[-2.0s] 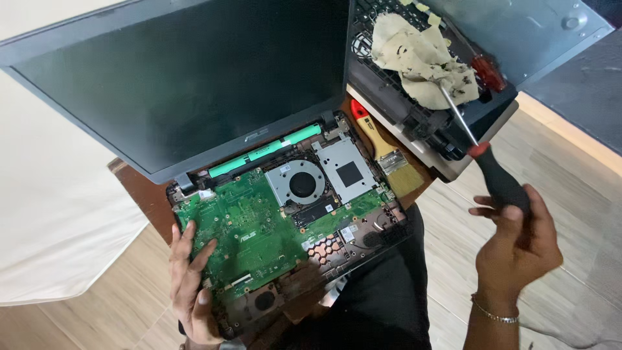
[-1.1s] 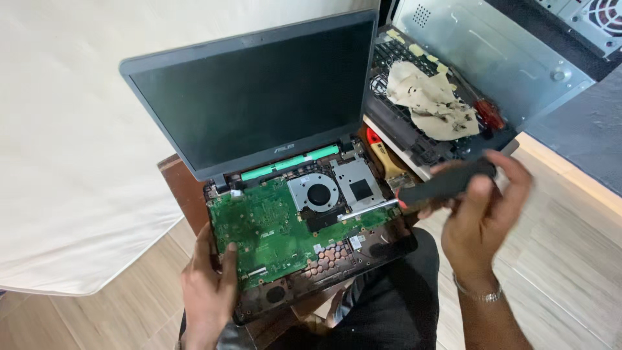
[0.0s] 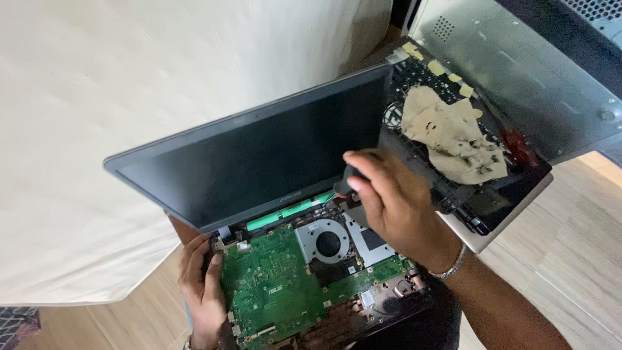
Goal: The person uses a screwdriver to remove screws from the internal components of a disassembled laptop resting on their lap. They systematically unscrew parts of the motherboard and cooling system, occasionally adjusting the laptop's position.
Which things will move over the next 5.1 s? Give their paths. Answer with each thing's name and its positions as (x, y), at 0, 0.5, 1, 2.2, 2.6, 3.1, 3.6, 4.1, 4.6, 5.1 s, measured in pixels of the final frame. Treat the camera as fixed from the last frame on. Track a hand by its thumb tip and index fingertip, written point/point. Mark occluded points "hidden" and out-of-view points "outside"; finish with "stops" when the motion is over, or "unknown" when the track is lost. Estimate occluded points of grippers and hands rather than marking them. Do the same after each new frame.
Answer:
black screwdriver with red collar: (345, 185) (345, 193) (334, 191) (330, 204) (330, 207) (341, 201) (343, 196) (334, 189) (326, 215) (329, 212)
left hand: (215, 256)/(215, 243) (214, 256)/(220, 243) (210, 263)/(207, 243) (308, 214)/(322, 200) (312, 209)/(325, 192) (316, 202)/(329, 193) (320, 206)/(330, 198) (320, 201)/(330, 188) (319, 200)/(327, 189) (318, 200)/(324, 190)
right hand: (358, 180)/(347, 155) (351, 185)/(346, 161) (326, 190)/(333, 148) (326, 197)/(330, 152) (317, 200)/(317, 158) (326, 197)/(326, 156) (328, 198)/(331, 155) (326, 187)/(323, 148) (316, 196)/(311, 168) (314, 188)/(315, 164)

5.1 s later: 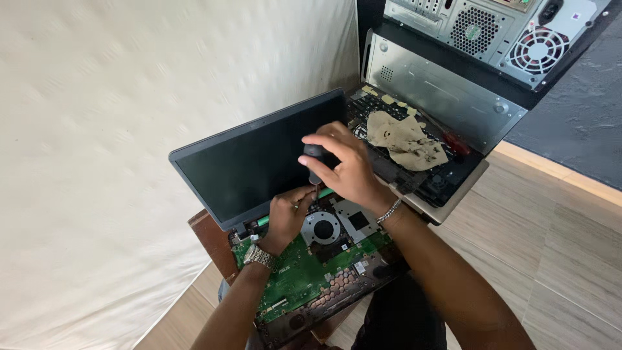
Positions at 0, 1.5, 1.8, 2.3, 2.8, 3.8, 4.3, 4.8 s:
black screwdriver with red collar: (315, 172) (315, 162) (318, 167) (319, 165) (324, 165) (339, 179) (383, 218) (403, 251)
left hand: (311, 190)/(315, 183) (313, 193)/(316, 185) (316, 193)/(319, 185) (318, 184)/(319, 183) (324, 186)/(322, 198) (313, 204)/(318, 193) (320, 200)/(314, 206) (318, 203)/(313, 207)
right hand: (303, 158)/(302, 140) (306, 167)/(302, 141) (310, 167)/(304, 149) (313, 174)/(306, 148) (322, 171)/(311, 148) (333, 169)/(327, 145) (391, 209)/(394, 184) (422, 245)/(429, 217)

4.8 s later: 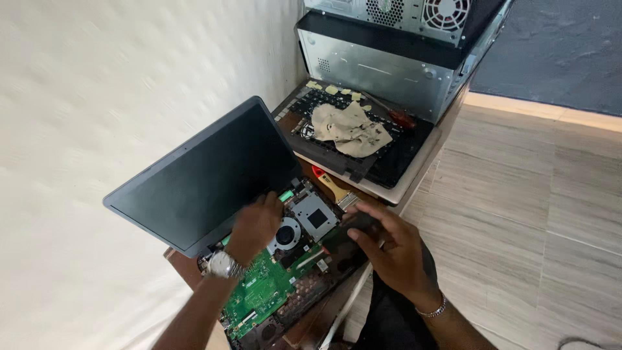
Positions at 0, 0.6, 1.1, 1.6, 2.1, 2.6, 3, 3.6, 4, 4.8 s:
black screwdriver with red collar: (335, 243) (428, 244) (391, 261) (409, 230) (262, 186) (256, 185) (269, 184) (266, 178) (257, 177) (255, 180)
left hand: (278, 208)/(275, 213) (247, 270)/(230, 255) (242, 282)/(224, 264) (256, 283)/(235, 262) (293, 275)/(278, 239) (296, 274)/(279, 240) (293, 271)/(278, 238) (293, 271)/(277, 237) (293, 271)/(278, 238) (287, 267)/(274, 239)
right hand: (352, 233)/(356, 204) (412, 214)/(403, 210) (373, 257)/(379, 266) (399, 236)/(399, 196) (269, 192)/(270, 162) (266, 188)/(264, 158) (277, 180)/(281, 149) (267, 181)/(275, 149) (269, 174)/(261, 146) (264, 187)/(257, 157)

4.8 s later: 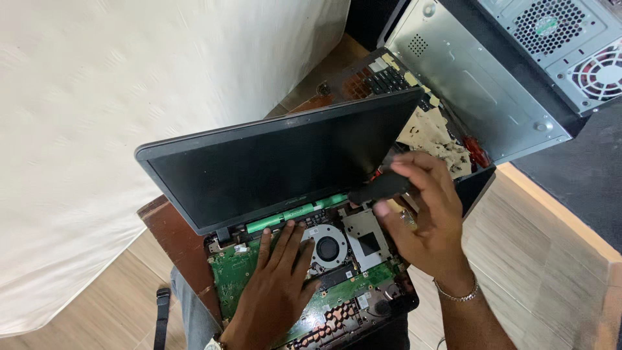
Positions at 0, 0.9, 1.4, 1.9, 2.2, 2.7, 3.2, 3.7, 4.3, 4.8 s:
black screwdriver with red collar: (369, 192) (427, 237) (451, 285) (428, 283) (429, 287) (430, 296) (421, 296) (414, 293) (380, 284) outside
open ASUS laptop with exposed motherboard: (294, 205) (294, 205) (294, 205) (294, 205) (294, 205) (294, 205) (294, 205) (294, 205) (294, 205) (291, 232)
left hand: (322, 281)/(312, 242) (321, 273)/(316, 241) (340, 274)/(352, 283) (330, 285)/(329, 272) (342, 290)/(337, 277) (192, 247)/(188, 237) (190, 238)/(191, 227) (212, 225)/(202, 220) (176, 261)/(174, 252) outside
right hand: (378, 206)/(392, 166) (441, 244)/(464, 210) (481, 300)/(512, 263) (460, 292)/(495, 261) (462, 298)/(495, 264) (462, 302)/(486, 270) (449, 300)/(471, 269) (445, 294)/(468, 262) (441, 279)/(416, 271) outside

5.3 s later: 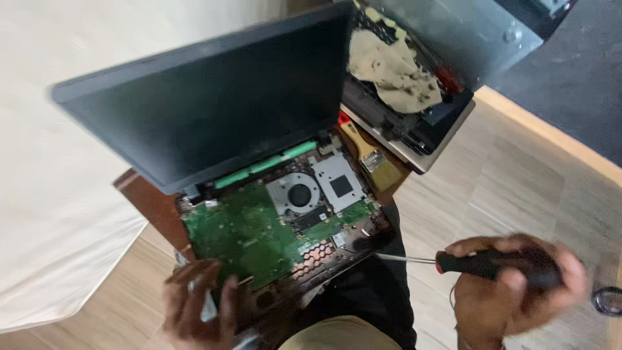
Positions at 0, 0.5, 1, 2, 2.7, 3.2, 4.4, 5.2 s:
black screwdriver with red collar: (464, 263) (408, 230) (418, 218) (445, 190) (405, 193) (397, 194) (393, 202) (411, 192)
open ASUS laptop with exposed motherboard: (260, 157) (270, 155) (267, 157) (281, 153) stops
left hand: (232, 278)/(221, 267) (232, 251)/(211, 241) (235, 249)/(213, 241) (361, 257)/(373, 229) (362, 261)/(371, 232) (358, 258)/(367, 237) (383, 217)/(397, 176) (405, 212)/(400, 181)
right hand: (515, 274)/(558, 259) (391, 230)/(395, 212) (409, 227)/(412, 201) (455, 201)/(494, 168) (413, 208)/(445, 171) (401, 206)/(423, 170) (399, 249)/(393, 187) (392, 209)/(415, 166)

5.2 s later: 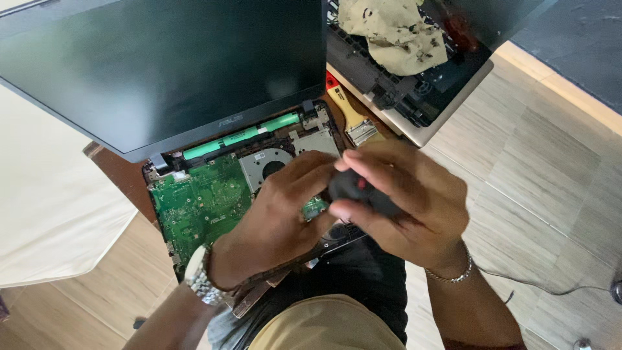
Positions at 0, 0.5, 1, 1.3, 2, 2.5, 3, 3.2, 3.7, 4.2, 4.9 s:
black screwdriver with red collar: (350, 188) (335, 191) (327, 185) (342, 187) (336, 192) (347, 185) (395, 203) (409, 215) (398, 222) (414, 230) (411, 235)
left hand: (351, 208)/(353, 169) (350, 205)/(344, 178) (345, 203)/(326, 187) (348, 203)/(341, 183) (343, 205)/(341, 197) (352, 211)/(349, 185) (312, 192)/(300, 208) (309, 196)/(309, 205) (320, 193)/(315, 199) (328, 186)/(329, 190) (330, 182)/(327, 194)
right hand: (331, 205)/(352, 155) (327, 200)/(336, 176) (323, 200)/(334, 185) (344, 201)/(345, 183) (356, 203)/(353, 167) (343, 200)/(353, 167) (413, 209)/(451, 176) (426, 223)/(467, 193) (412, 228)/(447, 199) (430, 237)/(469, 209) (425, 244)/(467, 214)

